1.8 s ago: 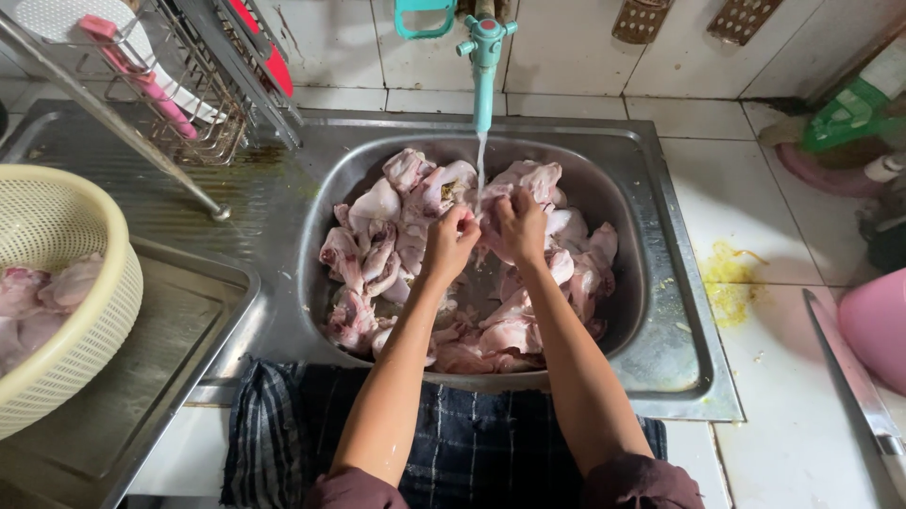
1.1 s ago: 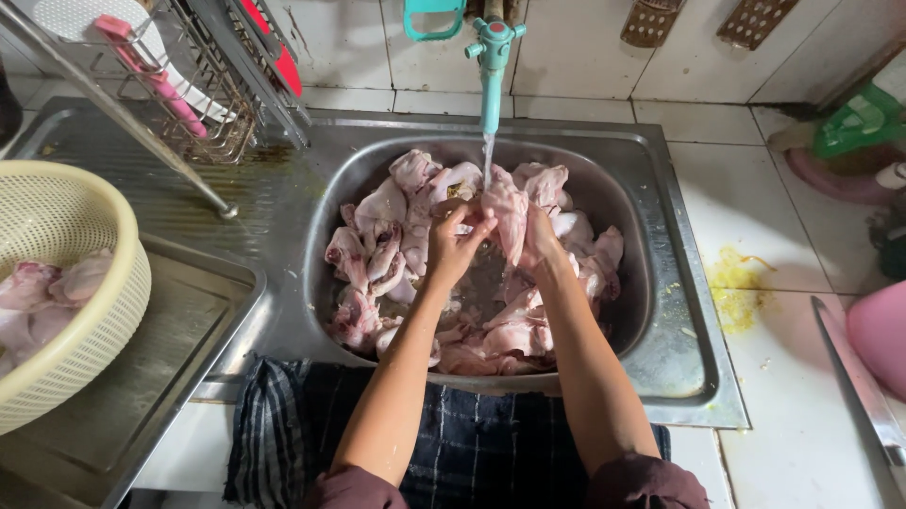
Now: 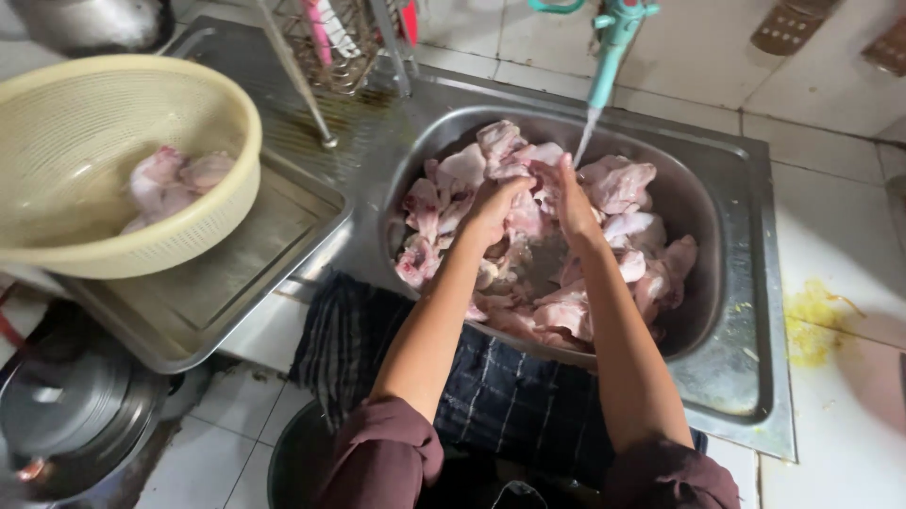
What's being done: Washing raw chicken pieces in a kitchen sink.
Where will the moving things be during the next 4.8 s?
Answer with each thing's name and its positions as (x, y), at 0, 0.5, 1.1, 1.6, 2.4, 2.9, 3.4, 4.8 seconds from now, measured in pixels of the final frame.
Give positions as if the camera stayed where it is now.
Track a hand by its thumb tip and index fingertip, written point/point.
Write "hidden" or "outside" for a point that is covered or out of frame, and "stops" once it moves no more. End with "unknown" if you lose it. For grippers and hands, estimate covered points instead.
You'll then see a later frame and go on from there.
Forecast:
raw chicken piece: (524, 209) (292, 88) (171, 182) stops
raw chicken leg: hidden hidden (439, 279) (515, 211) (529, 214) (527, 229) (508, 224) (532, 246)
left hand: (540, 181)/(530, 183) (297, 78)/(326, 74) (458, 197)/(455, 189) (522, 197)/(510, 200) (527, 171)/(526, 188) (543, 207)/(539, 228) (513, 190)/(515, 202) (549, 182)/(556, 194)
right hand: (568, 156)/(537, 165) (611, 234)/(601, 218) (483, 259)/(471, 261) (542, 198)/(549, 206) (546, 186)/(555, 186) (587, 164)/(567, 188) (556, 166)/(556, 170) (561, 179)/(561, 178)

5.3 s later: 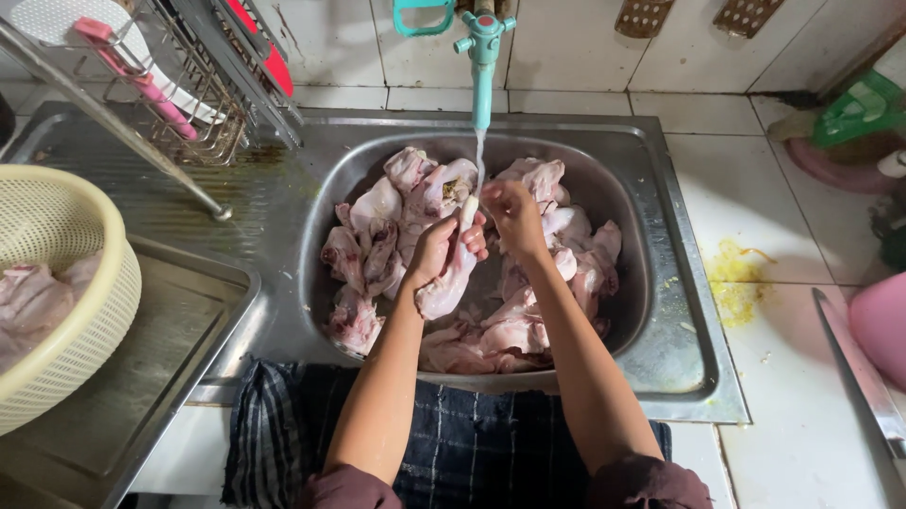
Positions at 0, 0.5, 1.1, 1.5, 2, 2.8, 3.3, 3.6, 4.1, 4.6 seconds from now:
raw chicken leg: (449, 271) (453, 271) (454, 271) (455, 273) (506, 268) (489, 265) (486, 261) (480, 253) (476, 247) (490, 273)
left hand: (458, 211)/(483, 220) (460, 210)/(468, 215) (451, 204)/(468, 220) (449, 208)/(469, 216) (477, 215)/(482, 198) (470, 213)/(467, 200) (451, 205)/(453, 203) (480, 212)/(458, 210) (458, 216)/(456, 227) (477, 223)/(475, 216)
right hand: (478, 198)/(486, 203) (475, 201)/(476, 211) (465, 203)/(466, 199) (474, 191)/(467, 197) (486, 253)/(487, 249) (471, 242)/(486, 242) (464, 239)/(483, 242) (476, 229)/(483, 222) (473, 227)/(486, 216) (466, 257)/(479, 247)

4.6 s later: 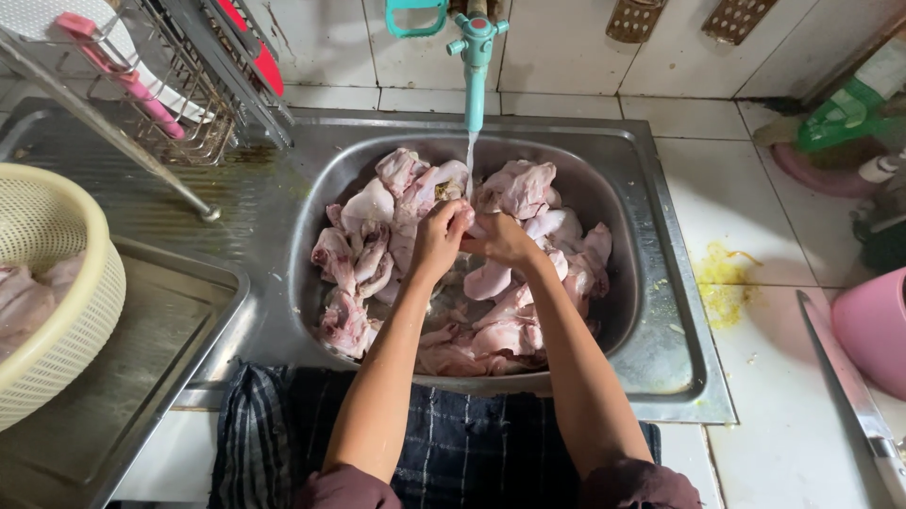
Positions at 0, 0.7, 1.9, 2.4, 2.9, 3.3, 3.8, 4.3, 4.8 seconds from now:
raw chicken leg: (486, 269) (484, 259) (470, 263) (472, 261) (472, 264) (477, 265) (483, 269) (483, 279) (497, 249)
left hand: (473, 219)/(471, 212) (469, 215)/(465, 197) (472, 227)/(465, 231) (473, 215)/(464, 204) (461, 214)/(462, 215) (468, 217)/(462, 220) (464, 219)/(462, 225) (483, 225)/(480, 211) (452, 199)/(463, 205)
right hand: (463, 253)/(475, 243) (465, 237)/(474, 231) (460, 252)/(473, 206) (460, 250)/(476, 208) (459, 252)/(463, 232) (469, 251)/(477, 213) (477, 257)/(477, 241) (459, 269)/(460, 218) (481, 227)/(483, 216)

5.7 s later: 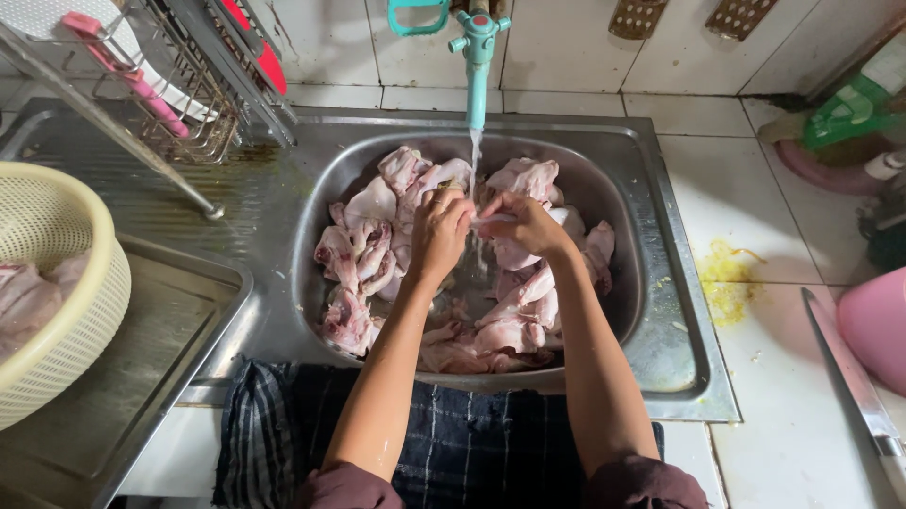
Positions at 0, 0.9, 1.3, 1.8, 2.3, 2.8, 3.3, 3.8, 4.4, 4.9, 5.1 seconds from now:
raw chicken leg: (507, 245) (466, 223) (478, 219) (460, 201) (468, 205) (486, 209) (486, 212) (484, 209) (492, 209) (489, 208) (497, 207)
left hand: (472, 214)/(472, 215) (444, 199)/(468, 213) (473, 213)/(477, 213) (443, 194)/(451, 197) (456, 198)/(463, 198) (472, 219)/(475, 216) (456, 193)/(469, 207) (437, 195)/(453, 212) (462, 199)/(467, 202) (458, 197)/(460, 213) (480, 215)/(475, 214)
right hand: (482, 235)/(481, 219) (479, 185)/(475, 179) (502, 173)/(488, 162) (461, 204)/(469, 197) (522, 183)/(514, 200) (484, 193)/(494, 201) (508, 180)/(506, 189) (501, 182)/(508, 188) (511, 179)/(517, 183) (512, 175)/(516, 180) (522, 172)/(525, 178)

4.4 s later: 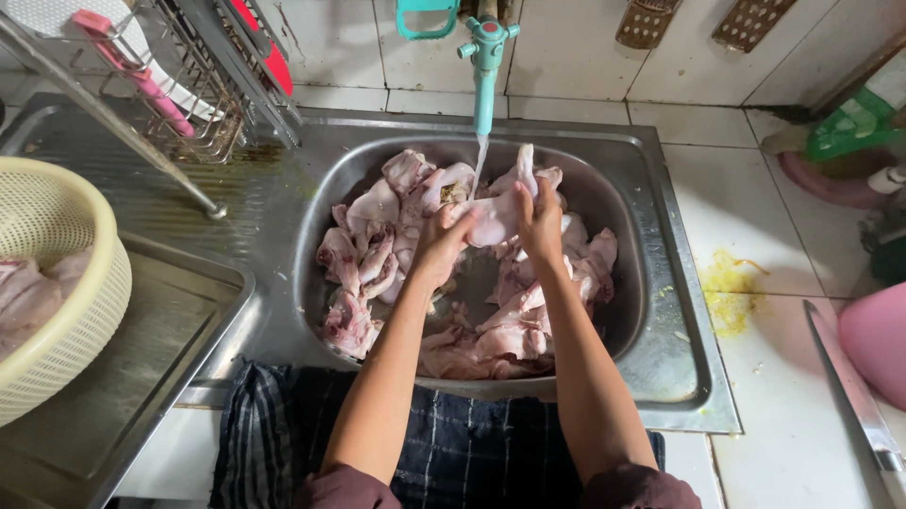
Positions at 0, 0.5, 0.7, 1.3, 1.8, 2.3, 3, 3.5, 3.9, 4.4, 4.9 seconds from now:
raw chicken leg: (497, 213) (494, 213) (501, 212) (502, 210) (501, 211) (494, 204) (500, 207) (481, 201) (475, 243) (487, 221) (481, 216)
left hand: (467, 203)/(471, 206) (462, 201)/(465, 216) (484, 219)/(479, 219) (476, 228)/(475, 221) (484, 233)/(483, 206) (455, 196)/(460, 188) (480, 224)/(472, 193) (431, 183)/(461, 194) (467, 210)/(463, 194) (454, 218)/(452, 197) (462, 207)/(454, 202)
right hand: (516, 184)/(522, 188) (517, 180)/(521, 185) (528, 178)/(530, 183) (526, 178)/(531, 182) (525, 174)/(533, 178) (524, 180)/(521, 183) (526, 176)/(522, 181) (535, 189)/(504, 182) (505, 201)/(505, 195) (509, 197)/(507, 191) (498, 199)/(496, 184)

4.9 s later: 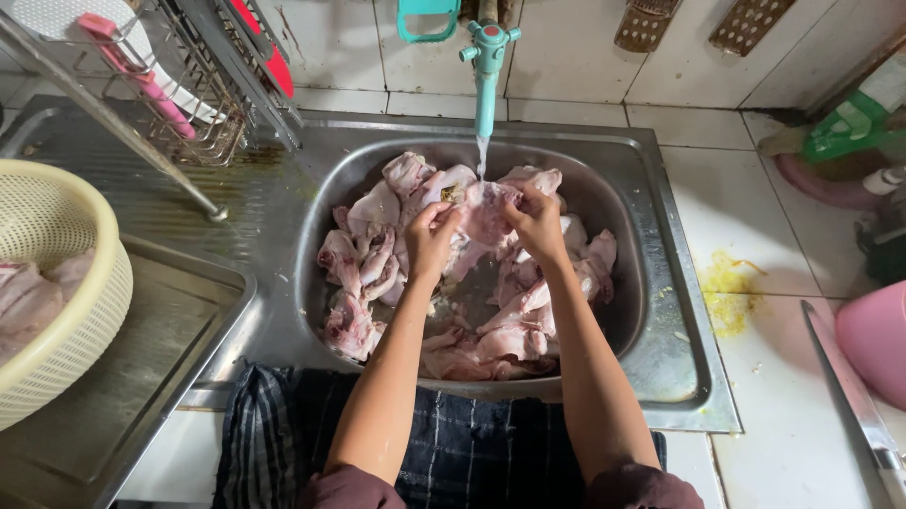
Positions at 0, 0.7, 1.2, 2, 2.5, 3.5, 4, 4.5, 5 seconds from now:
raw chicken leg: (483, 221) (459, 233) (464, 229) (485, 204) (484, 217) (328, 177) (31, 288) stops
raw chicken piece: hidden hidden hidden hidden hidden (385, 352) (385, 352) (389, 345) (475, 210)
left hand: (463, 212)/(456, 206) (460, 197)/(471, 216) (456, 198)/(462, 220) (465, 199)/(439, 174) (443, 190)/(473, 208) (290, 158)/(292, 165) (24, 213)/outside (355, 227)/(353, 212) (446, 214)/(436, 206)
right hand: (500, 204)/(498, 189) (508, 180)/(503, 167) (487, 205)/(480, 214) (512, 177)/(488, 189) (529, 177)/(502, 196) (465, 258)/(456, 253) (408, 303)/(406, 297) (383, 356)/(386, 341) (484, 228)/(484, 220)

